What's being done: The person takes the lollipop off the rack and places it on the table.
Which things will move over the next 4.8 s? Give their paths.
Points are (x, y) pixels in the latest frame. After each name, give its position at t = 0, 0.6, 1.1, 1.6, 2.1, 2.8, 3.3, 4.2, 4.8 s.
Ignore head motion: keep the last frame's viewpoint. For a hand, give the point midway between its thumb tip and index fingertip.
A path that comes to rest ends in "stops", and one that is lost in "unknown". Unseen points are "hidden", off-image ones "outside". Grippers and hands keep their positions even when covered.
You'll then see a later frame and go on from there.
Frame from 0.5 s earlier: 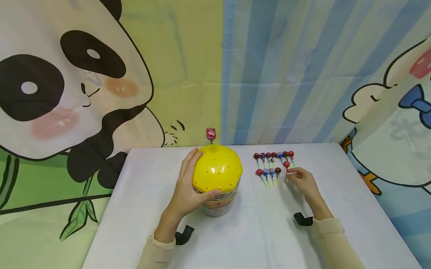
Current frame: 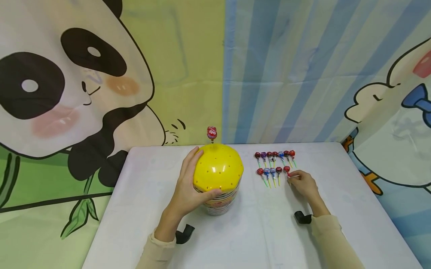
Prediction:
pink lollipop: (211, 134) (211, 134) (211, 134) (211, 134) (211, 136) (217, 129) (250, 137) (294, 160) (295, 172)
right hand: (288, 178) (288, 178) (274, 154) (228, 144) (210, 144) (215, 139) (248, 146) (295, 166) (296, 178)

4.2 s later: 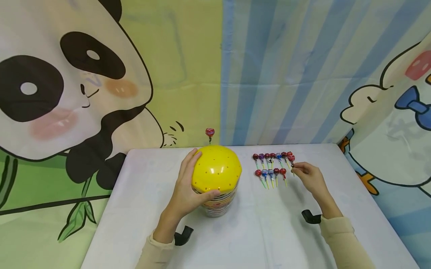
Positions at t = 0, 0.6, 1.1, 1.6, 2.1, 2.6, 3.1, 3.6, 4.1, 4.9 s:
pink lollipop: (292, 161) (292, 173) stops
pink lollipop: (210, 134) (210, 134) (210, 134) (210, 134) (210, 134) (210, 134) (210, 134) (209, 134) (211, 129) (271, 143)
right hand: (292, 167) (294, 179) (293, 179) (292, 178) (267, 152) (222, 139) (209, 141) (206, 140) (208, 136) (270, 149)

